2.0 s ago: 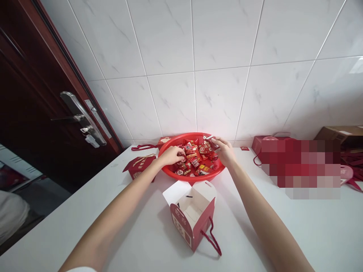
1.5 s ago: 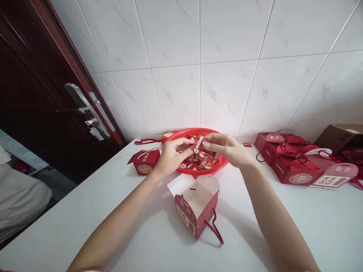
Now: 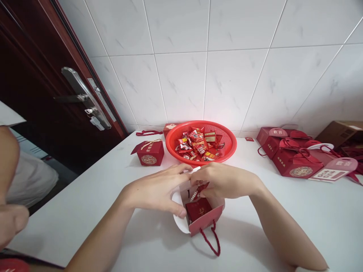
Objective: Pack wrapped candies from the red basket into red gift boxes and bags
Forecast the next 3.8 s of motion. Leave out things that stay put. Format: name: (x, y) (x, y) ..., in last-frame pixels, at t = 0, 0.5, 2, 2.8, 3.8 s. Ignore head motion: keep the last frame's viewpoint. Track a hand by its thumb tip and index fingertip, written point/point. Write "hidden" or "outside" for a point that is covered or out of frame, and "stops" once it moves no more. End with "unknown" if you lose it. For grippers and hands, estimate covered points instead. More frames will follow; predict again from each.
red gift box with rope handles: (200, 208) (201, 207) (209, 199) (208, 195) (222, 205)
left hand: (185, 213)/(196, 187) (194, 201)/(199, 179) (208, 192)/(216, 186) (208, 191)/(207, 184) (233, 244)/(231, 171)
right hand: (203, 193)/(192, 194) (213, 225)/(207, 217) (223, 189)/(219, 190) (233, 189)/(236, 192) (221, 183)/(222, 186)

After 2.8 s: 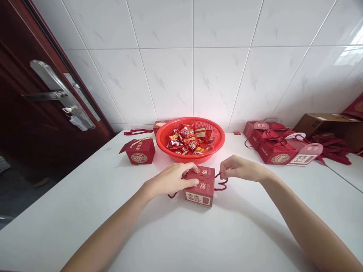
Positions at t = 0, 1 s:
red gift box with rope handles: (200, 186) (211, 192)
left hand: (198, 182)/(198, 176) (220, 220)/(217, 159)
right hand: (222, 177)/(224, 181) (210, 172)/(210, 175)

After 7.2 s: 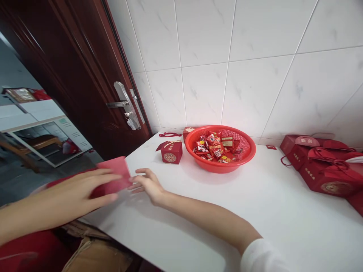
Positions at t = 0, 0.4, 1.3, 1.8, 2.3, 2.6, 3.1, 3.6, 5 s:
gift box with cartoon couple print: (113, 177) (169, 171) (192, 176) (207, 176) stops
left hand: (130, 191)/(134, 180) (163, 155)/(160, 154) (186, 158)/(179, 160) (202, 153)/(202, 153) unknown
right hand: (122, 184)/(134, 173) (187, 184)/(188, 175) (210, 161)/(210, 157) (237, 138)/(236, 139) (232, 139)/(232, 140) (232, 134)/(232, 136) (236, 133)/(233, 136) stops

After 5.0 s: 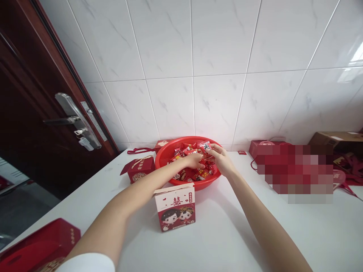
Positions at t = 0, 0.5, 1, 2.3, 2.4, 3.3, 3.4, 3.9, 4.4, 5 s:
gift box with cartoon couple print: (176, 207) (176, 207) (176, 207) (176, 207) (176, 207) (176, 215) (181, 214) (184, 212) stops
bunch of red candy packets with black lettering: (205, 147) (205, 147) (206, 148) (201, 166) (200, 165) (202, 180) (203, 179) (203, 187) (203, 182) (204, 181)
red and white wrapped candies: hidden hidden hidden (176, 165) (176, 164) (163, 184) (166, 181) (174, 172) (178, 181) (181, 178)
right hand: (205, 149)/(205, 149) (205, 148)/(206, 149) (205, 148)/(207, 149) (185, 166)/(187, 164) (187, 163)/(191, 164) (189, 187)/(190, 186) (190, 185)/(191, 186) (190, 199)/(197, 198) (189, 191)/(192, 187) (191, 193)/(194, 188)

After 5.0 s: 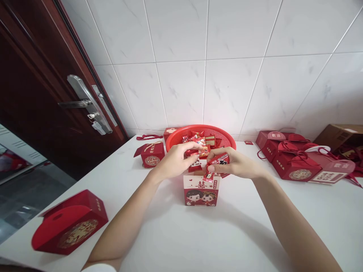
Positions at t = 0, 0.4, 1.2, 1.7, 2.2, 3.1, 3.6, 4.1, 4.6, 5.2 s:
bunch of red candy packets with black lettering: (218, 162) (218, 158) (216, 158) (216, 158) (218, 157) (218, 157) (219, 156) (218, 157) (217, 157) (206, 159)
left hand: (198, 155)/(205, 150) (199, 153)/(206, 149) (200, 158)/(203, 163) (197, 166)/(205, 158) (202, 169)/(204, 160) (196, 165)/(203, 162) (197, 176)/(202, 160) (196, 173)/(201, 173) (196, 173)/(203, 170) (196, 176)/(199, 173)
right hand: (207, 171)/(207, 168) (205, 166)/(206, 160) (202, 162)/(204, 161) (203, 164)/(204, 161) (204, 161)/(206, 160) (204, 163)/(207, 162) (204, 159)/(209, 157) (205, 160)/(205, 158) (205, 156)/(209, 153) (202, 163)/(201, 161)

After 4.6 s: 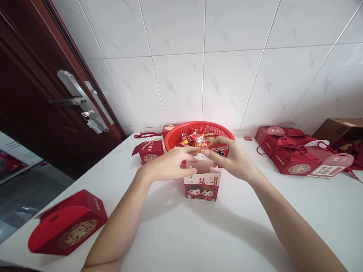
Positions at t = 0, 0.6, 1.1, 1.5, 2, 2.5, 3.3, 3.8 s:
gift box with cartoon couple print: (201, 184) (202, 183) (202, 184) (202, 180) (210, 172) (214, 174) (215, 177) (215, 177)
bunch of red candy packets with black lettering: (218, 153) (206, 156) hidden hidden hidden hidden hidden hidden
left hand: (196, 170)/(203, 166) (196, 172)/(199, 170) (197, 171)/(204, 164) (193, 167)/(195, 162) (194, 146)/(196, 148) (201, 162)/(203, 159) (208, 166)/(206, 167) (206, 168)/(204, 168)
right hand: (205, 152)/(209, 150) (202, 159)/(201, 158) (206, 154)/(205, 158) (211, 169)/(210, 157) (215, 148)/(223, 159) (216, 159)/(222, 161) (222, 163)/(229, 165) (222, 164)/(227, 169)

